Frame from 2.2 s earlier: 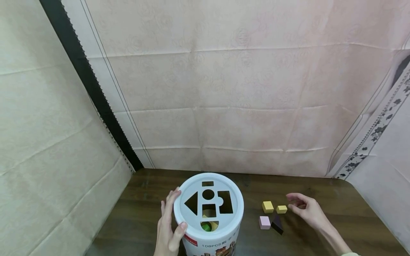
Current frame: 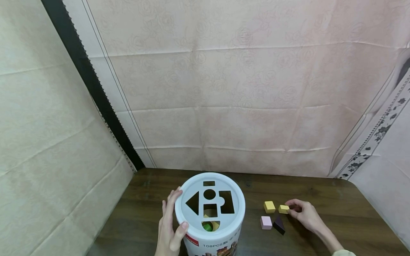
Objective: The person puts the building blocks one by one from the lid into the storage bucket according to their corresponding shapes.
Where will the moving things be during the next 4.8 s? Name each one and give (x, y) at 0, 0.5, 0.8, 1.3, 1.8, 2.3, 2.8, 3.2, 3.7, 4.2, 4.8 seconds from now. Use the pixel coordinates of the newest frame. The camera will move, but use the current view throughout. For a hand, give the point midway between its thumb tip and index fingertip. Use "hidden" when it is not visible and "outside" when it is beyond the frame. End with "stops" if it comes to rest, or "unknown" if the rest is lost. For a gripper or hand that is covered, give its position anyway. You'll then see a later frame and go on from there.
small yellow rectangular block: (284, 209) (283, 207) (283, 204) (282, 200) (280, 196) (275, 192) (268, 187) (262, 184) (250, 176) (237, 172) (222, 174)
right hand: (285, 209) (285, 207) (284, 205) (283, 200) (282, 196) (277, 192) (271, 188) (265, 184) (252, 176) (240, 172) (224, 175)

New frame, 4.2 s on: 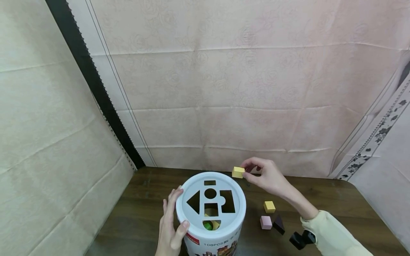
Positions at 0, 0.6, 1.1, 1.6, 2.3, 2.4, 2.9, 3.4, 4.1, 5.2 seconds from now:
small yellow rectangular block: (238, 172) (223, 174) (215, 178) (211, 180) hidden hidden hidden hidden hidden hidden
right hand: (241, 172) (225, 175) (216, 178) (213, 179) (230, 175) (237, 175) (266, 185) (275, 195) (276, 202) (270, 205)

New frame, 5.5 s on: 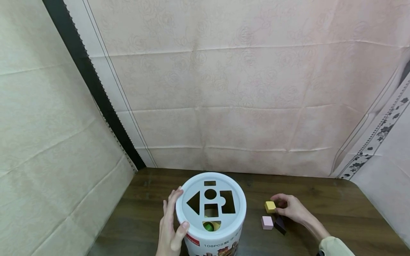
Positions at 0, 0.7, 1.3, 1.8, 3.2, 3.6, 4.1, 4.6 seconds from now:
yellow cube block: (270, 207) (271, 206) (272, 200) (269, 196) (258, 187) (248, 188) (234, 192) (218, 198)
right hand: (271, 206) (272, 206) (272, 200) (271, 195) (261, 187) (251, 187) (237, 191) (223, 198)

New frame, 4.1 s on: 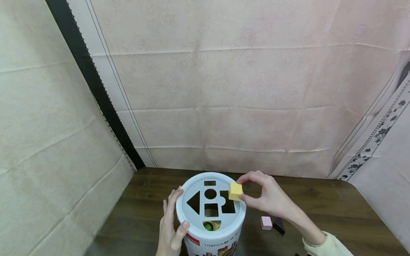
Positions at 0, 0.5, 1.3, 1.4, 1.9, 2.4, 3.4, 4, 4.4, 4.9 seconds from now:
yellow cube block: (235, 191) (220, 197) (212, 206) (211, 207) hidden hidden hidden hidden hidden hidden
dark purple triangular block: (279, 226) (279, 226) (279, 226) (279, 226) (279, 226) (279, 226) (279, 226) (279, 225) (279, 221) (277, 210)
right hand: (237, 191) (223, 197) (214, 206) (215, 205) (248, 185) (277, 204) (280, 221) (280, 223) (280, 220) (277, 209)

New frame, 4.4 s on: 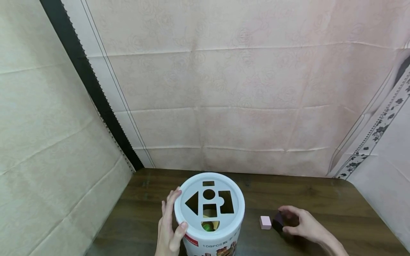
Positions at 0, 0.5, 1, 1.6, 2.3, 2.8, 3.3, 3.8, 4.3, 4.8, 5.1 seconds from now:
dark purple triangular block: (278, 221) (276, 209) (269, 197) (252, 184) (227, 187) (209, 193) (194, 198) hidden hidden hidden hidden
right hand: (280, 220) (276, 208) (270, 196) (254, 184) (231, 187) (212, 192) (198, 198) (214, 186) (260, 192) (269, 213) (268, 218)

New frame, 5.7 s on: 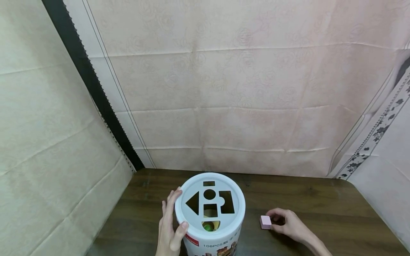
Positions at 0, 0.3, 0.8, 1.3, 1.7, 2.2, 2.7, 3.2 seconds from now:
pink cube block: (266, 222) (267, 216) (266, 205) (265, 194) (259, 188) (243, 190) (225, 198) (210, 206)
right hand: (267, 222) (268, 216) (267, 206) (267, 194) (262, 188) (247, 190) (228, 197) (214, 206)

